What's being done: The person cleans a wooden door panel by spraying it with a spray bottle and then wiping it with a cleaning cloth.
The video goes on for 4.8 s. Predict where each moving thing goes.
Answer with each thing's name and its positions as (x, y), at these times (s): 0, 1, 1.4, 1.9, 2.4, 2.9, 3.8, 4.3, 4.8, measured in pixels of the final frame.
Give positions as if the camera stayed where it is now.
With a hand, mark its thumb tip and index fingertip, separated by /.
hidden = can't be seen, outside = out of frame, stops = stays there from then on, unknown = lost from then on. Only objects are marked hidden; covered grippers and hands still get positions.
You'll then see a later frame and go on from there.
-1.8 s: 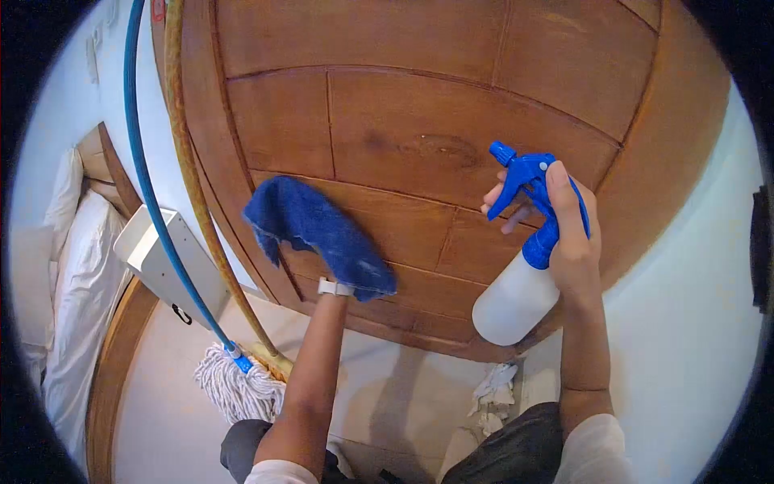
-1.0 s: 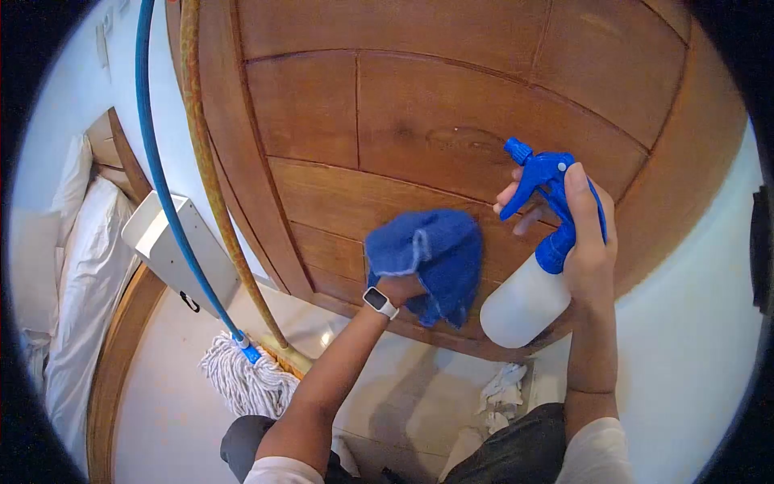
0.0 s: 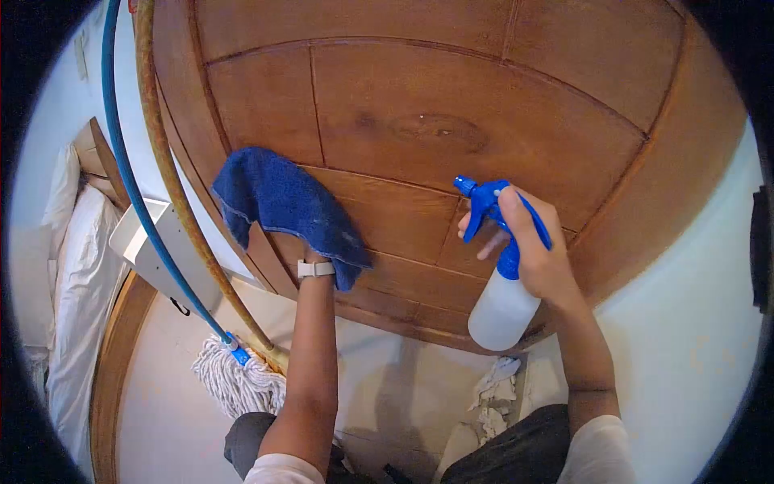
blue cleaning cloth: (290, 208) (349, 228) (346, 226) (351, 225) (353, 224) (351, 224) (354, 224) (357, 225) (364, 224)
white spray bottle with blue trigger: (508, 272) (454, 274) (447, 271) (436, 268) (439, 272) (445, 273) (458, 272) (461, 273) (470, 267)
left hand: (329, 205)/(320, 198) (397, 235)/(406, 239) (404, 236)/(410, 245) (412, 231)/(409, 244) (417, 231)/(415, 239) (410, 232)/(412, 238) (394, 229)/(401, 233) (415, 236)/(416, 235) (423, 239)/(422, 234)
right hand: (503, 191)/(470, 210) (437, 198)/(425, 222) (435, 198)/(424, 219) (424, 201)/(426, 225) (404, 214)/(419, 226) (420, 211)/(426, 221) (433, 208)/(432, 217) (438, 207)/(437, 220) (462, 194)/(447, 207)

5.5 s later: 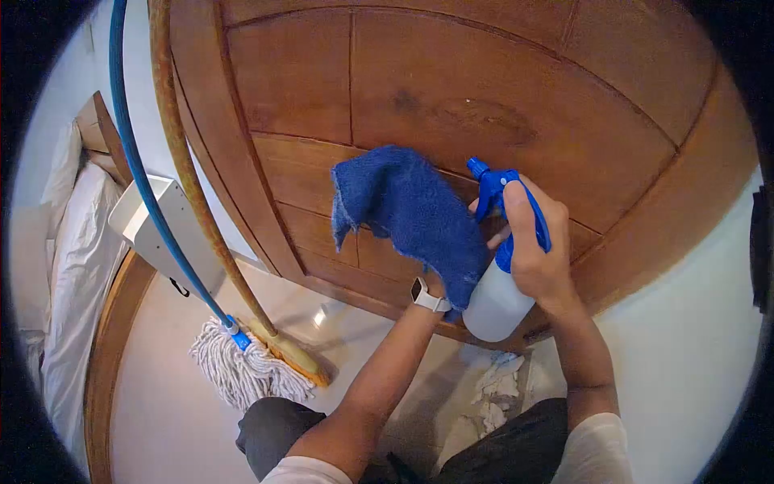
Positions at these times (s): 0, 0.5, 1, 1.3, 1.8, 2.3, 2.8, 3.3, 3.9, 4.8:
blue cleaning cloth: (411, 212) (439, 231) (429, 232) (419, 230) (375, 214) (363, 207) (409, 211) (455, 228) (453, 206) (449, 166)
white spray bottle with blue trigger: (504, 260) (530, 249) (529, 254) (531, 252) (524, 252) (526, 253) (535, 247) (594, 237) (613, 240) (642, 282)
left hand: (481, 238)/(476, 221) (478, 250)/(472, 226) (461, 247)/(454, 216) (447, 243)/(440, 209) (401, 223)/(389, 191) (399, 217)/(391, 192) (460, 232)/(446, 195) (491, 241)/(480, 192) unknown
right hand: (505, 184)/(488, 200) (553, 157)/(512, 170) (556, 163)/(515, 172) (560, 161)/(517, 169) (556, 161)/(508, 173) (559, 165)/(510, 175) (567, 160)/(519, 173) (654, 155)/(583, 155) (654, 165)/(594, 171) (718, 218)/(643, 183)

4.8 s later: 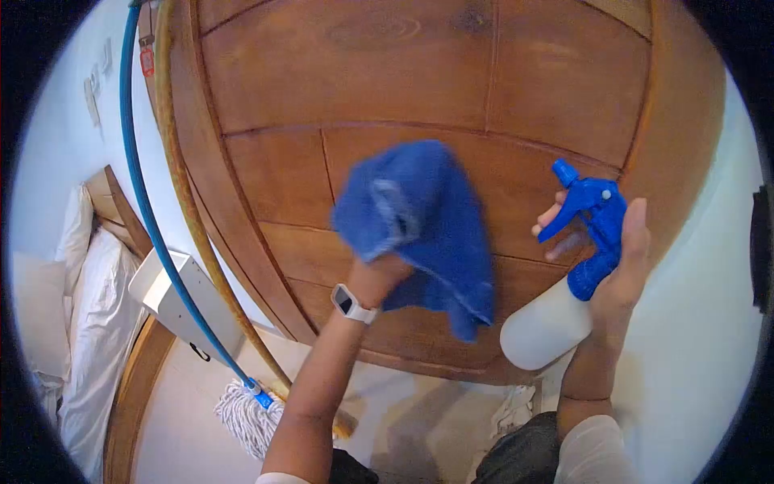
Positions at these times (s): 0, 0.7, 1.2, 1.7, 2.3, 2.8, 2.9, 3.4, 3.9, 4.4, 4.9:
blue cleaning cloth: (417, 224) (298, 209) (321, 225) (333, 224) (334, 224) (337, 218) (339, 217) (334, 212) (321, 206) (324, 193) (435, 220)
white spray bottle with blue trigger: (578, 281) (526, 266) (474, 267) (461, 263) (451, 254) (459, 251) (460, 253) (525, 269) (556, 257) (560, 254) (546, 267)
left hand: (425, 240)/(414, 189) (327, 214)/(318, 199) (356, 229)/(356, 218) (351, 233)/(361, 228) (353, 228)/(364, 222) (374, 225)/(380, 221) (375, 224)/(381, 220) (368, 222)/(371, 214) (351, 211)/(350, 201) (358, 207)/(351, 191) (479, 248)/(467, 206)
right hand: (642, 196)/(563, 196) (556, 124)/(495, 173) (492, 126)/(445, 178) (453, 119)/(425, 178) (442, 112)/(429, 187) (448, 104)/(420, 166) (452, 104)/(422, 165) (571, 127)/(498, 170) (601, 135)/(532, 169) (601, 135)/(533, 168) (597, 140)/(528, 169)

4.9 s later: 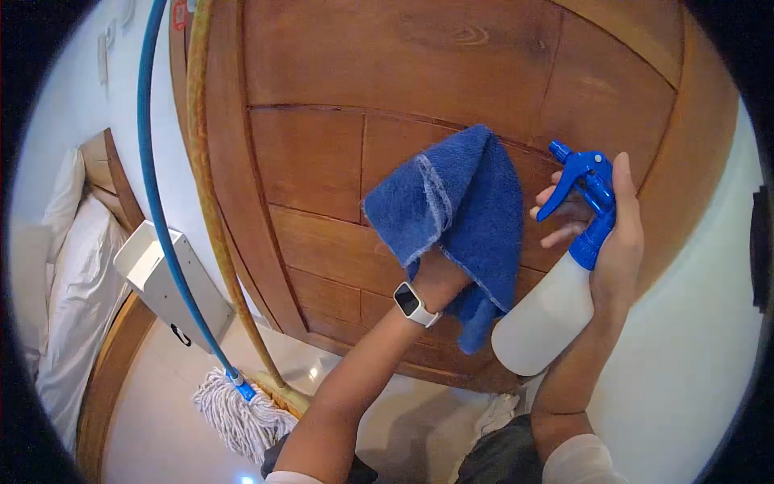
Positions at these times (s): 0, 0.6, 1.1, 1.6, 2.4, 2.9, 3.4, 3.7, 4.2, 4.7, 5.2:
blue cleaning cloth: (453, 215) (389, 195) (318, 196) (324, 206) (421, 222) (442, 229) (474, 221) (533, 230) (549, 239) (541, 209) (431, 188)
white spray bottle with blue trigger: (573, 264) (576, 262) (618, 266) (649, 266) (651, 265) (647, 261) (650, 261) (651, 261) (662, 263) (665, 254) (661, 260)
left hand: (494, 247)/(486, 205) (423, 207)/(403, 171) (346, 201)/(333, 182) (346, 201)/(334, 185) (463, 249)/(455, 230) (469, 249)/(473, 234) (513, 241)/(510, 222) (574, 247)/(569, 222) (608, 253)/(608, 225) (564, 228)/(562, 199) (458, 233)/(451, 207)
right hand: (627, 154)/(562, 173) (629, 153)/(565, 174) (652, 164)/(598, 189) (676, 169)/(628, 197) (676, 164)/(628, 193) (671, 160)/(634, 202) (675, 159)/(630, 189) (680, 161)/(631, 187) (694, 165)/(644, 185) (696, 163)/(647, 182) (697, 161)/(640, 182)

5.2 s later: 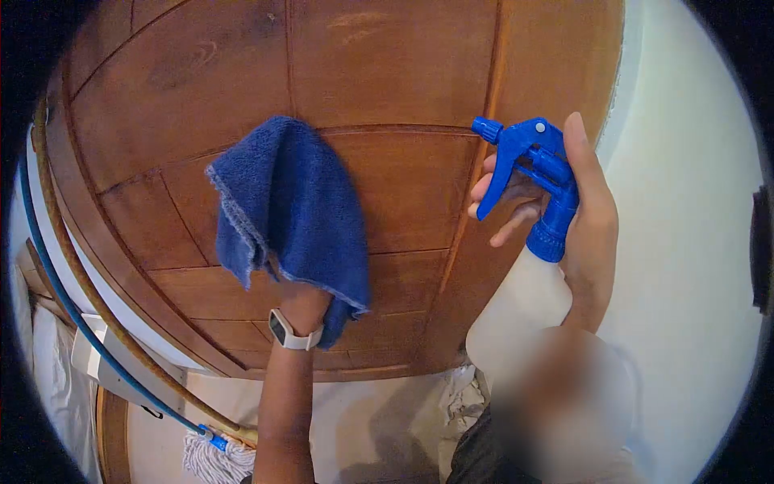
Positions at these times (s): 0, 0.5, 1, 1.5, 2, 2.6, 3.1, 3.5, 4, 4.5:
blue cleaning cloth: (290, 214) (398, 211) (226, 242) (170, 247) (232, 251) (245, 275) (257, 327) (245, 311) (266, 303) (229, 290)
white spray bottle with blue trigger: (539, 259) (495, 286) (442, 340) (407, 317) (379, 291) (389, 289) (378, 304) (386, 317) (379, 330) (340, 336)
left hand: (329, 251)/(316, 226) (445, 254)/(446, 206) (244, 236)/(216, 204) (198, 238)/(182, 216) (274, 263)/(260, 239) (281, 293)/(273, 277) (287, 324)/(284, 314) (265, 303)/(263, 293) (296, 301)/(294, 290) (259, 281)/(258, 269)
right hand: (583, 109)/(496, 158) (571, 144)/(449, 182) (508, 178)/(380, 232) (441, 159)/(356, 218) (385, 146)/(333, 199) (383, 159)/(344, 210) (352, 192)/(332, 241) (353, 210)/(339, 253) (328, 249)/(336, 282) (305, 235)/(299, 270)

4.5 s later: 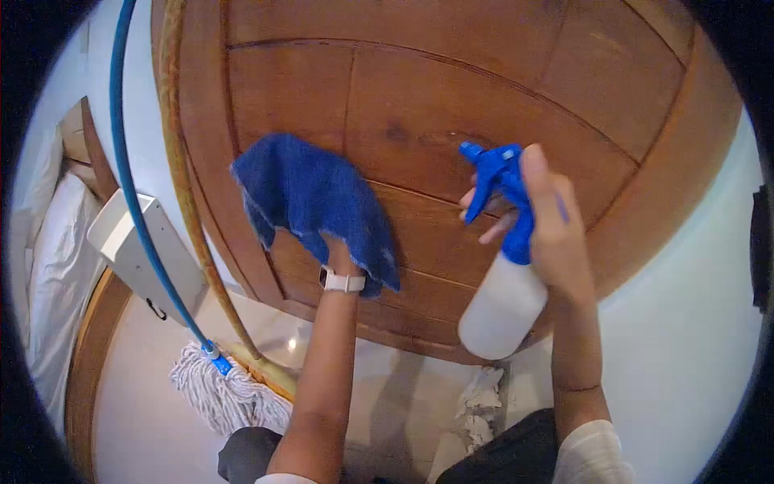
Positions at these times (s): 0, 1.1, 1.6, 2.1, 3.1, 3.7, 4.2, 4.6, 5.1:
blue cleaning cloth: (317, 203) (401, 178) (344, 154) (375, 138) (383, 118) (531, 164) (527, 177) (357, 122) (270, 149)
white spray bottle with blue trigger: (512, 259) (539, 239) (555, 240) (594, 243) (651, 265) (660, 251) (652, 249) (636, 248) (640, 249)
left hand: (356, 205)/(356, 194) (459, 221)/(454, 173) (378, 181)/(352, 139) (421, 193)/(396, 148) (428, 150)/(420, 118) (584, 219)/(583, 169) (560, 229)/(567, 170) (381, 121)/(352, 88) (252, 117)/(244, 110)
right hand: (536, 146)/(480, 185) (575, 148)/(524, 159) (588, 150)/(534, 165) (629, 166)/(576, 173) (692, 186)/(640, 185) (699, 186)/(649, 179) (690, 180)/(640, 175) (671, 173)/(621, 177) (673, 170)/(623, 176)

